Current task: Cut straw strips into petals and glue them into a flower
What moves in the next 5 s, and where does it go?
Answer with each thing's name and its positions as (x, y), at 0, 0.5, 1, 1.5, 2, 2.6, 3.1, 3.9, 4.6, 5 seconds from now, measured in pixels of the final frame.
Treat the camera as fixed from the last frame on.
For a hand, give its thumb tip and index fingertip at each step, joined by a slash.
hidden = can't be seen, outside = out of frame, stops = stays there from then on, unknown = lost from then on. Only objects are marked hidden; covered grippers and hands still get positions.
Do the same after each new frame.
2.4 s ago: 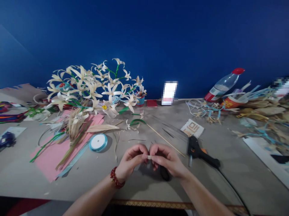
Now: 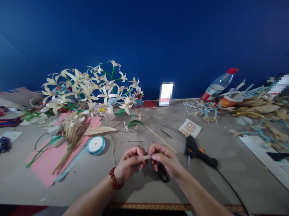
short pale straw petal: (147, 157) (144, 157) (150, 152) (146, 159) (146, 160) (136, 135) hidden hidden hidden hidden
broad dried husk leaf: (100, 130) (100, 130) (100, 130) (100, 130) (100, 130) (100, 130) (100, 130) (100, 130) (107, 129) (104, 135)
left hand: (142, 156)/(141, 160) (144, 157)/(144, 158) (139, 154)/(138, 157) (144, 158)/(143, 160) (141, 160)/(140, 162) (135, 139)/(134, 140) (138, 129)/(139, 130) (124, 162)/(134, 154) (104, 130)/(107, 129) (99, 135)/(105, 133)
right hand: (151, 156)/(151, 158) (147, 155)/(150, 160) (151, 150)/(153, 155) (147, 157)/(149, 160) (152, 156)/(152, 158) (163, 142)/(164, 143) (178, 132)/(177, 139) (154, 149)/(150, 149) (207, 130)/(206, 130) (186, 128)/(184, 126)

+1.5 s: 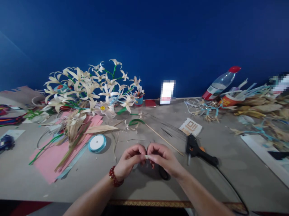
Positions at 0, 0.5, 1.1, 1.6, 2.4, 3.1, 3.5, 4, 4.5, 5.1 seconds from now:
short pale straw petal: (147, 157) (147, 158) (138, 134) hidden hidden hidden hidden hidden hidden hidden
narrow pale straw strip: hidden hidden hidden hidden hidden hidden hidden (113, 136) (145, 154) (143, 145)
broad dried husk leaf: (102, 128) (102, 128) (102, 128) (102, 128) (102, 128) (109, 128) (105, 134) (94, 128) (99, 130) (99, 130)
left hand: (145, 156)/(144, 158) (142, 158)/(141, 160) (136, 137)/(135, 138) (139, 128)/(140, 129) (125, 160)/(135, 153) (105, 128)/(108, 127) (100, 134)/(106, 131) (108, 136)/(115, 134) (142, 149)/(144, 150) (144, 152)/(143, 153)
right hand: (149, 155)/(150, 158) (153, 154)/(153, 156) (164, 141)/(165, 141) (179, 130)/(178, 137) (155, 147)/(151, 148) (208, 129)/(208, 129) (187, 127)/(186, 125) (147, 142)/(145, 144) (150, 149)/(148, 153) (145, 155)/(147, 160)

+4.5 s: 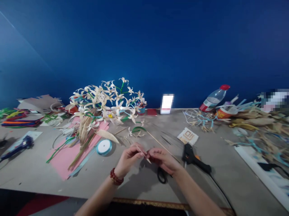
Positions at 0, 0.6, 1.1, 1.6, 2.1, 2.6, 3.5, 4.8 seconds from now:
narrow pale straw strip: (146, 158) (145, 150) (142, 149) (145, 150) (149, 150) (148, 149) (152, 167) (139, 155)
black-handled scissors: (160, 171) (160, 171) (162, 165) (158, 170) (154, 173) (155, 173) (160, 159) (151, 172)
left hand: (144, 154)/(146, 154) (145, 156)/(144, 157) (142, 153)/(142, 157) (145, 155)/(144, 158) (149, 157)/(147, 161) (150, 157)/(148, 161) (151, 167)/(150, 170) (141, 156)/(143, 163)
right hand: (150, 154)/(149, 157) (146, 159)/(147, 163) (168, 177)/(169, 175) (160, 177)/(161, 178) (153, 178)/(158, 184) (154, 178)/(159, 185) (152, 166)/(157, 163) (153, 181)/(155, 181)

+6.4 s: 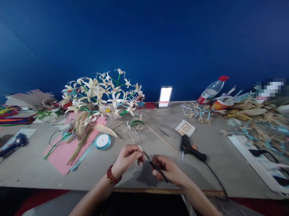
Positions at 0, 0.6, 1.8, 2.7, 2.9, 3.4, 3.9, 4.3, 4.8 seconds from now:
narrow pale straw strip: (140, 149) (141, 148) (146, 151) (140, 147) (140, 147) (140, 147) (145, 151) (143, 146) (140, 140)
black-handled scissors: (152, 163) (152, 163) (163, 143) (151, 161) (151, 160) (153, 161) (155, 145) (155, 145) (147, 152)
left hand: (143, 152)/(142, 159) (144, 152)/(144, 161) (146, 150)/(146, 154) (142, 148)/(144, 151) (143, 148)/(143, 152) (143, 148)/(144, 153) (149, 152)/(147, 158) (144, 146)/(143, 154) (139, 139)/(138, 143)
right hand: (152, 172)/(156, 169) (151, 170)/(157, 169) (150, 150)/(154, 145) (152, 169)/(156, 169) (151, 169)/(157, 169) (150, 170)/(161, 168) (147, 156)/(151, 156) (147, 154)/(148, 157) (141, 162)/(144, 161)

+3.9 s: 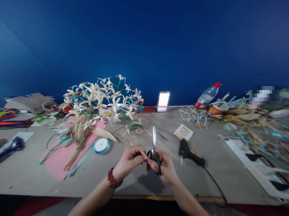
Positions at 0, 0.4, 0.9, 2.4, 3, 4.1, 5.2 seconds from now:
narrow pale straw strip: (144, 155) (142, 150) (139, 144) (141, 148) (142, 156) (142, 152) (142, 151)
black-handled scissors: (154, 149) (153, 148) (145, 156) (153, 160) (152, 167) (149, 167) (153, 162)
left hand: (148, 156)/(146, 162) (143, 150)/(142, 158) (138, 143)/(137, 146) (142, 150)/(143, 156) (143, 157)/(143, 166) (143, 154)/(143, 162) (142, 153)/(142, 160)
right hand: (146, 160)/(150, 160) (146, 158)/(147, 161) (140, 166)/(143, 166) (152, 166)/(156, 166) (154, 176)/(158, 176) (148, 174)/(154, 175) (154, 169)/(159, 168)

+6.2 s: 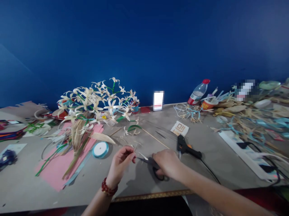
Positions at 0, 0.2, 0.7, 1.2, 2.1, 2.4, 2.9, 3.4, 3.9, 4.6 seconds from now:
narrow pale straw strip: (142, 156) (136, 151) (137, 148) (141, 152) (146, 142) (146, 145) (147, 149) (147, 144) (148, 153) (148, 145)
thin wooden stick: (157, 140) (157, 140) (154, 135) (146, 149) (146, 147) (147, 145) (145, 148) (146, 142) (145, 147) (142, 145)
left hand: (135, 152)/(134, 153) (135, 152)/(134, 153) (136, 150)/(135, 153) (142, 152)/(142, 155) (145, 143)/(145, 147) (144, 146)/(146, 150) (145, 151)/(146, 154) (143, 147)/(143, 150) (146, 153)/(147, 156) (143, 149)/(143, 151)
right hand: (161, 171)/(157, 162) (158, 152)/(158, 148) (160, 140)/(160, 140) (143, 150)/(144, 150) (149, 143)/(146, 147) (147, 146)/(145, 152) (147, 149)/(150, 162) (148, 144)/(148, 152) (148, 151)/(155, 166) (146, 149)/(149, 159)

